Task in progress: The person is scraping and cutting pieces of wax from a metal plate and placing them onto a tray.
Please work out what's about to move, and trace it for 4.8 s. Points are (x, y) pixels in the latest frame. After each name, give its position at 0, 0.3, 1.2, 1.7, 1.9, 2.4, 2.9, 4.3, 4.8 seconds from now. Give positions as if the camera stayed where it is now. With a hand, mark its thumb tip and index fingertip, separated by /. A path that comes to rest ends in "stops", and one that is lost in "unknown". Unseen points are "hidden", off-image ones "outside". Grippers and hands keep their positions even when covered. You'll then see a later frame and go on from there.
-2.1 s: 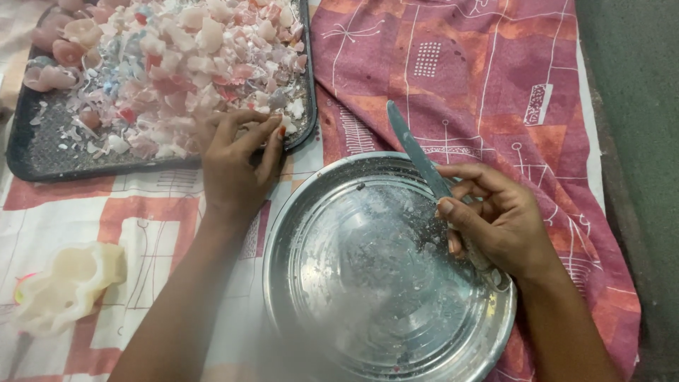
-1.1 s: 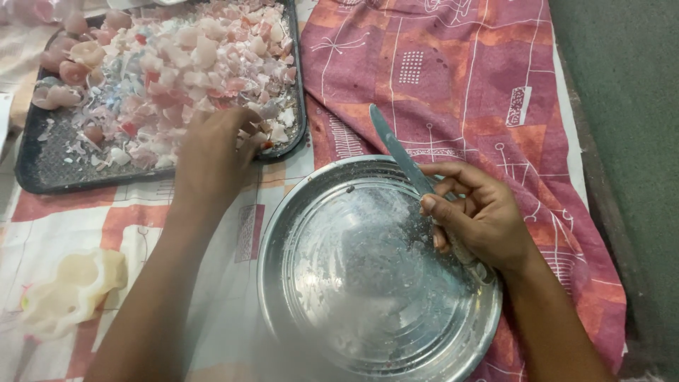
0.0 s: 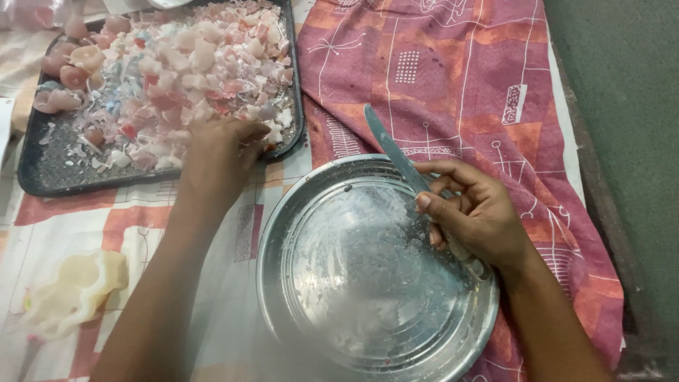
pale yellow silicone mold: (75, 292) (75, 292) (75, 292) (75, 292) (75, 292) (75, 292) (75, 292) (75, 292) (92, 272)
left hand: (265, 142)/(265, 129) (264, 142)/(263, 136) (224, 109)/(229, 99) (229, 112)/(227, 102) (228, 110)/(229, 100) (252, 109)/(251, 101) (251, 109)/(254, 107) (135, 256)/(108, 234) (120, 282)/(89, 287)

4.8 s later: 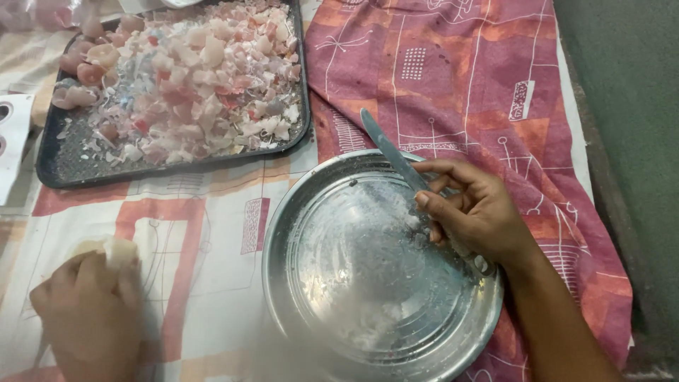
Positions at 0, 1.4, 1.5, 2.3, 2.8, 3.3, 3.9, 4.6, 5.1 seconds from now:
table knife: (419, 186) (419, 190) (420, 190) (420, 190) (411, 191) (406, 196) (411, 194) (417, 188) (417, 186)
pale yellow silicone mold: (104, 260) (86, 235) (84, 233) (62, 212) stops
round pink wax piece: hidden hidden hidden hidden hidden hidden (226, 170) (362, 253) (362, 253)
round pink wax piece: hidden hidden hidden hidden hidden hidden (43, 96) (43, 96) (121, 128)
left hand: (131, 271)/(102, 276) (116, 224)/(70, 233) (85, 234)/(64, 238) (53, 213)/(46, 214) (50, 95)/(44, 88) (81, 93)/(66, 85) (234, 184)/(235, 137) (206, 133)/(210, 126) (81, 77)/(71, 93)
right hand: (423, 201)/(414, 172) (422, 205)/(414, 174) (423, 204)/(415, 174) (422, 205)/(415, 175) (413, 207)/(406, 176) (409, 211)/(403, 181) (412, 209)/(406, 178) (416, 200)/(408, 171) (418, 202)/(411, 173)

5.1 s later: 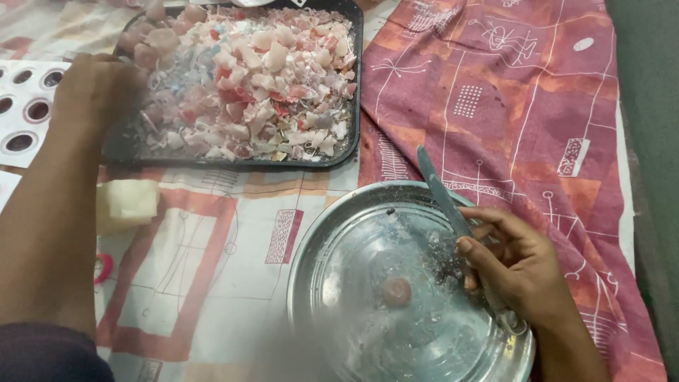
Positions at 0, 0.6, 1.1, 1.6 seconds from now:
table knife: (464, 230) (424, 290) (384, 133) (423, 261)
round pink wax piece: (396, 292) (380, 217) (366, 148) (337, 103)
round pink wax piece: (185, 140) (261, 185) (340, 273) (386, 296)
left hand: (135, 64)/(122, 78) (255, 203)/(258, 189) (337, 276)/(329, 273) (395, 303)/(393, 294)
right hand: (463, 247)/(459, 214) (402, 324)/(412, 269) (356, 164)/(381, 150) (408, 302)/(406, 282)

